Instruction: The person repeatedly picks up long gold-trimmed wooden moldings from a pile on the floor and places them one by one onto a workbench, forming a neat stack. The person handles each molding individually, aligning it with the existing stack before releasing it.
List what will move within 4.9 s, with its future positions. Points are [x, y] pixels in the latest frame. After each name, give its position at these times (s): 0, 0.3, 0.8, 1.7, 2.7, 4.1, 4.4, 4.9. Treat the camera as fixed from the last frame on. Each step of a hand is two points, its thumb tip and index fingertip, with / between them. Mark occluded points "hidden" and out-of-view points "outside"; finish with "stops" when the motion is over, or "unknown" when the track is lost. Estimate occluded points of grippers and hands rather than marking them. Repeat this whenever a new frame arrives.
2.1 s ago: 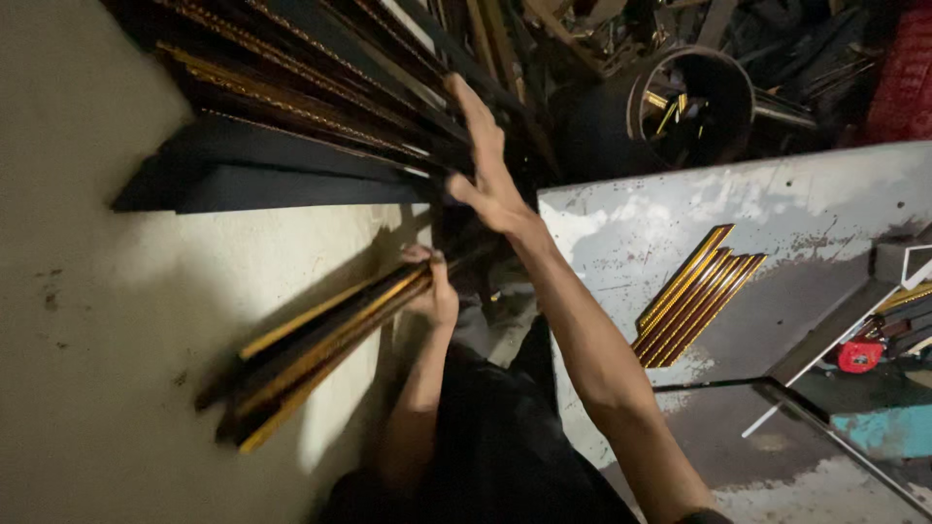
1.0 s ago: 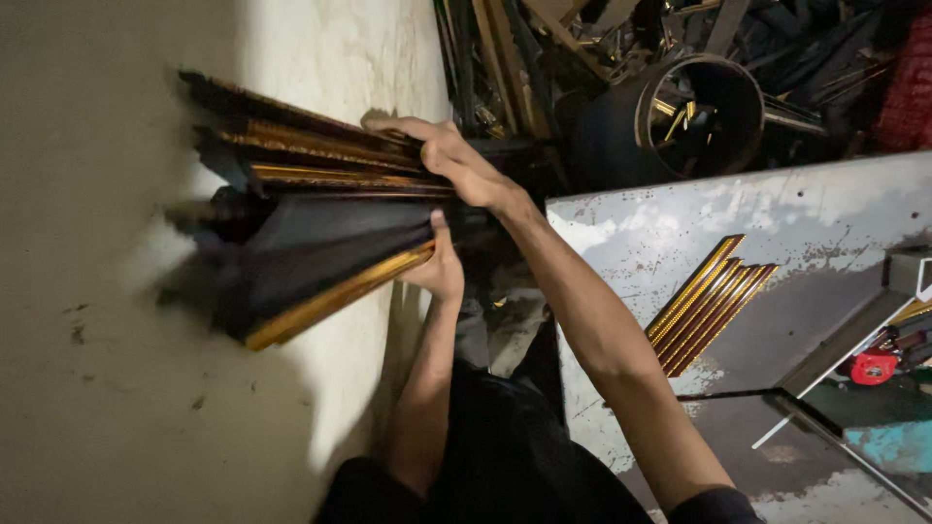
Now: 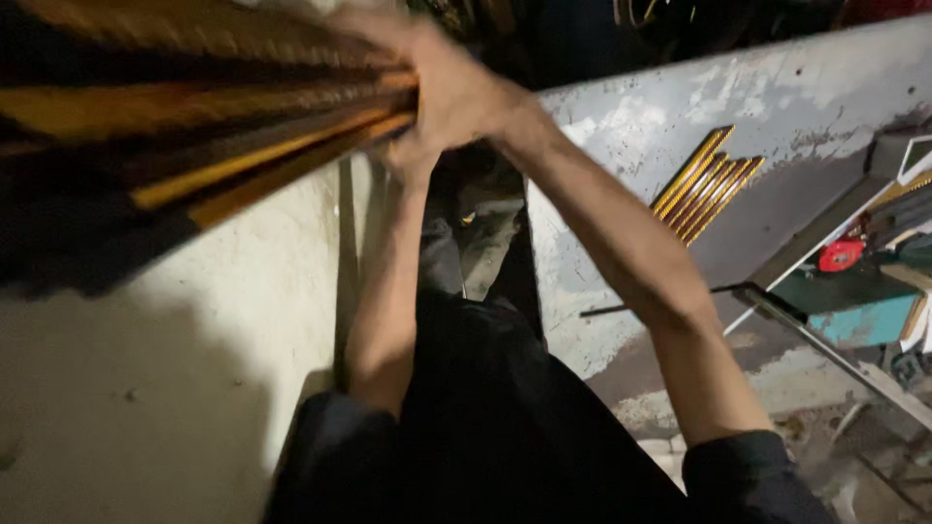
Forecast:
large bundle of long gold-and-black moldings: [218, 116] [252, 38] [134, 62] outside [214, 81] stops
small bundle of long gold-and-black moldings: hidden hidden hidden [230, 86] [292, 366] [545, 289] [525, 282] [516, 258]
stack of short mitred gold molding pieces: [705, 192] [705, 192] [705, 192] [705, 192] [705, 192] [705, 192] [705, 192] [728, 260]
left hand: [441, 84]/[404, 58] [468, 33]/outside [349, 54]/[306, 37] [322, 0]/[321, 32] [312, 325]/[290, 327] [573, 227]/[539, 202] [553, 243]/[556, 232] [592, 242]/[632, 227]
right hand: [381, 155]/[328, 37] [420, 79]/[426, 50] unknown

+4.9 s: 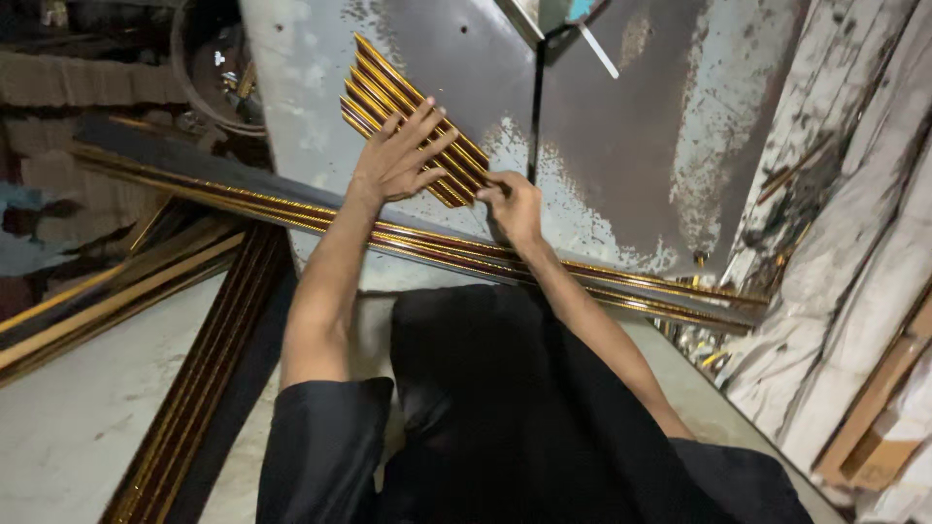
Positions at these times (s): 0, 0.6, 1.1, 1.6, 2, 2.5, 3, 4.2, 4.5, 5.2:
small bundle of long gold-and-black moldings: [430, 245] [438, 253] [461, 229] stops
long gold-trimmed molding: hidden [437, 236] [547, 223] [601, 170] [591, 176] [633, 249] [601, 167] [555, 100] [533, 139] [563, 111]
left hand: [445, 172]/[451, 124] [451, 157]/[438, 136] [443, 148]/[421, 134] [496, 38]/outside [492, 40]/outside [459, 114]/[431, 81] [493, 26]/outside [490, 5]/outside [485, 51]/outside [518, 23]/outside
right hand: [487, 191]/[489, 176] [527, 259]/[532, 254] [675, 287]/[678, 278] [630, 229]/[616, 201] [658, 280]/[653, 258] [669, 290]/[669, 271] [660, 257]/[654, 233] [644, 222]/[637, 196] [607, 264]/[613, 240] [643, 220]/[649, 195]

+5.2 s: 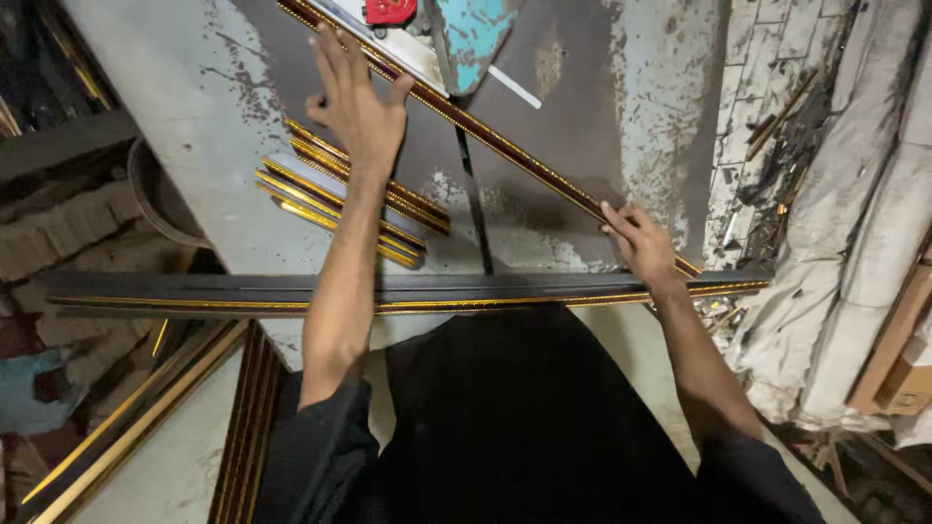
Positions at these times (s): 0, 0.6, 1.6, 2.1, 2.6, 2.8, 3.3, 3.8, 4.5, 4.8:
stack of short mitred gold molding pieces: [342, 201] [323, 184] [327, 178] [327, 170] [336, 170] [336, 170] [354, 162] [347, 180] [333, 189] [333, 189]
long gold-trimmed molding: [488, 138] [576, 178] [447, 102] [481, 157] [368, 45] [382, 26] [359, 107] hidden hidden hidden
long gold-trimmed molding: hidden hidden hidden hidden hidden hidden hidden hidden [379, 292] [564, 246]
left hand: [413, 67]/[342, 23] [370, 143]/[307, 96] [378, 59]/[312, 5] [348, 115]/[305, 84] [418, 67]/[319, 5] [420, 59]/outside [401, 141]/[387, 111] [383, 187]/[365, 168] [245, 285]/[243, 276] [487, 247]/[490, 240]
right hand: [606, 221]/[604, 196] [670, 243]/[670, 235] [576, 185]/[582, 177] [552, 189]/[553, 184] [498, 133]/[489, 106] [615, 166]/[612, 153] [627, 213]/[623, 200] [487, 132]/[494, 99] [517, 291]/[522, 279] [629, 295]/[626, 262]

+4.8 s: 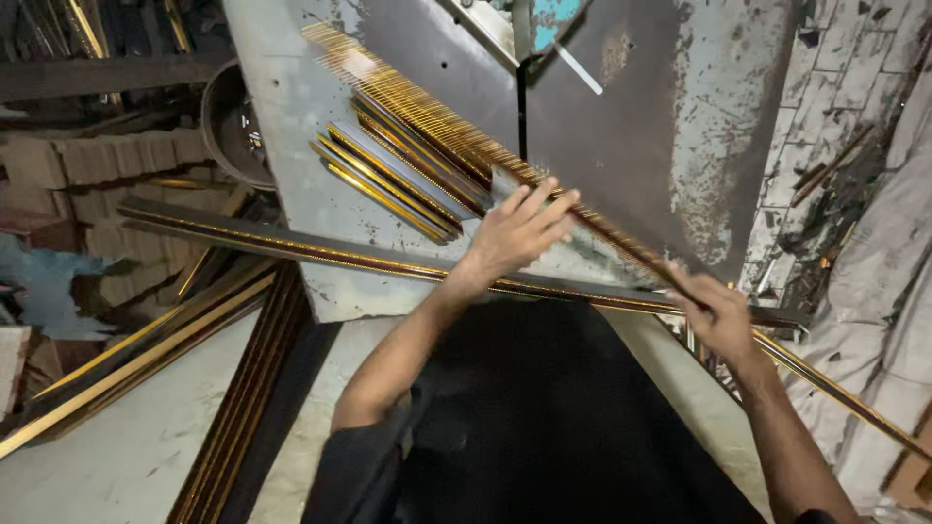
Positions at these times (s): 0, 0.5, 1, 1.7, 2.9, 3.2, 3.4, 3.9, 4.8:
stack of short mitred gold molding pieces: [400, 167] [400, 167] [400, 167] [400, 167] [400, 167] [425, 123] stops
long gold-trimmed molding: [612, 236] [626, 201] [704, 253] [585, 152] [637, 177] [610, 163] [554, 93] [535, 75] [476, 3]
left hand: [539, 224]/[544, 216] [487, 56]/[435, 8] [447, 75]/[432, 41] [482, 37]/outside [478, 13]/outside [457, 82]/[424, 27] [479, 49]/[442, 2] [480, 33]/outside [513, 33]/outside
right hand: [667, 298]/[669, 262] [646, 240]/[638, 213] [721, 292]/[722, 273] [639, 219]/[634, 189] [703, 254]/[720, 227] [699, 252]/[712, 232] [636, 188]/[643, 166] [644, 184]/[650, 175] [592, 111]/[596, 115]

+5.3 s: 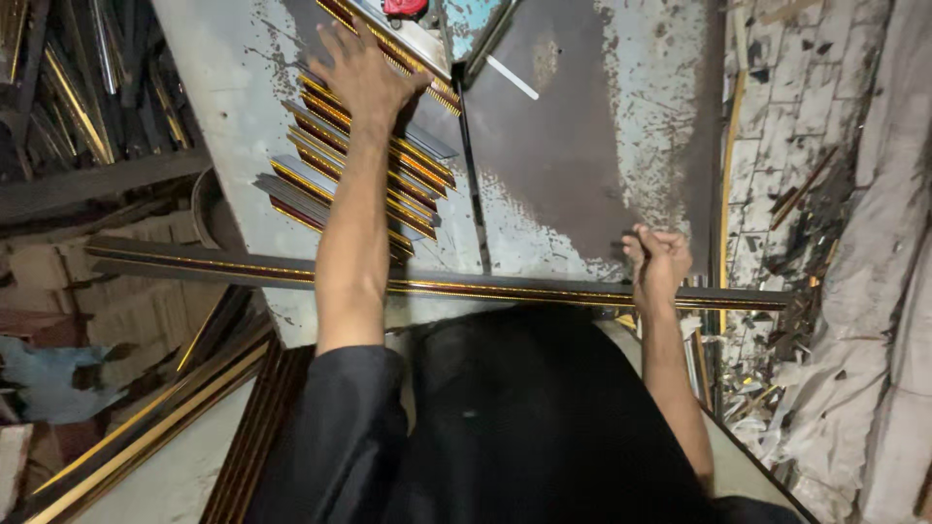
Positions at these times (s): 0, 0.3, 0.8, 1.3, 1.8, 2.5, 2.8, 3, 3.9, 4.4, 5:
small bundle of long gold-and-black moldings: [437, 285] [437, 285] [437, 285] [437, 285] [437, 285] [378, 300] [426, 291] stops
stack of short mitred gold molding pieces: [357, 167] [361, 173] [355, 174] [368, 186] [369, 181] [369, 181] [369, 181] [369, 181] [369, 181] [374, 158] [364, 164]
long gold-trimmed molding: [396, 54] [384, 97] hidden hidden hidden hidden hidden hidden hidden hidden hidden
long gold-trimmed molding: hidden hidden hidden hidden hidden [378, 293] [410, 292] [437, 254] [583, 225] [637, 273] [557, 187]
left hand: [428, 81]/[353, 15] [392, 151]/[362, 112] [413, 212]/[413, 167] [394, 202]/[375, 158] [287, 103]/[301, 85] [278, 275]/[273, 260] [296, 270]/[293, 268] [434, 249]/[433, 244] [425, 87]/[388, 54] [390, 112]/[380, 87] [433, 75]/[375, 28]
right hand: [644, 232]/[654, 233] [580, 220]/[580, 213] [386, 175]/[382, 132] [387, 184]/[374, 155] [437, 213]/[463, 167] [476, 318]/[475, 294] [506, 311]/[518, 302] [587, 327]/[588, 299] [684, 319]/[677, 295] [663, 305]/[656, 280] [641, 278]/[640, 249]

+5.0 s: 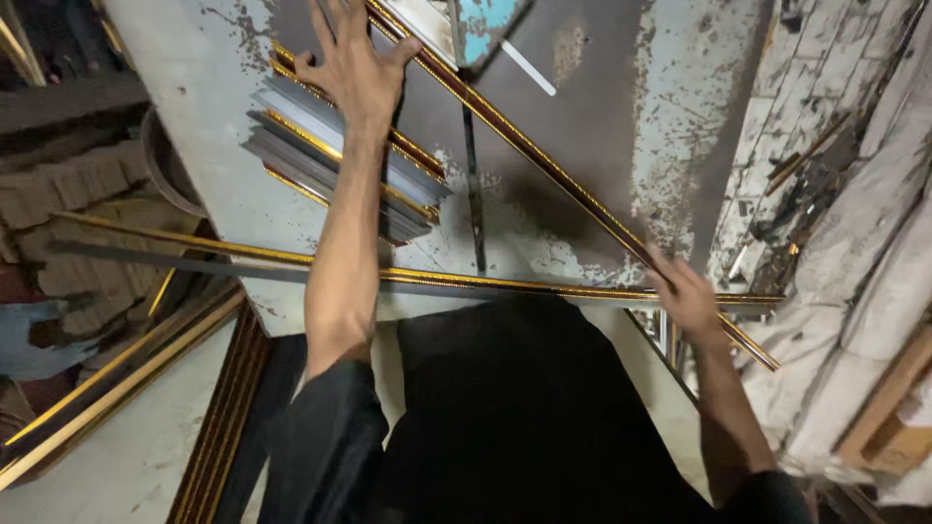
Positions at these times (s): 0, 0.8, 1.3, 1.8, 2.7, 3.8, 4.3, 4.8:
stack of short mitred gold molding pieces: [347, 153] [347, 153] [345, 164] [341, 138] [341, 138] [337, 158] [307, 147] [311, 176]
long gold-trimmed molding: [561, 178] [507, 139] [576, 195] [449, 91] [427, 49] [375, 79] hidden hidden
left hand: [422, 46]/outside [420, 65]/[352, 10] [385, 117]/[356, 55] [423, 54]/[357, 3] [428, 79]/[382, 30] [384, 113]/[351, 58] [387, 192]/[375, 142] [329, 199]/[311, 166]
right hand: [644, 272]/[646, 243] [574, 211]/[560, 180] [660, 280]/[671, 261] [555, 188]/[557, 166] [505, 115]/[517, 116] [557, 180]/[553, 167] [350, 129]/[354, 73] [358, 135]/[349, 104]

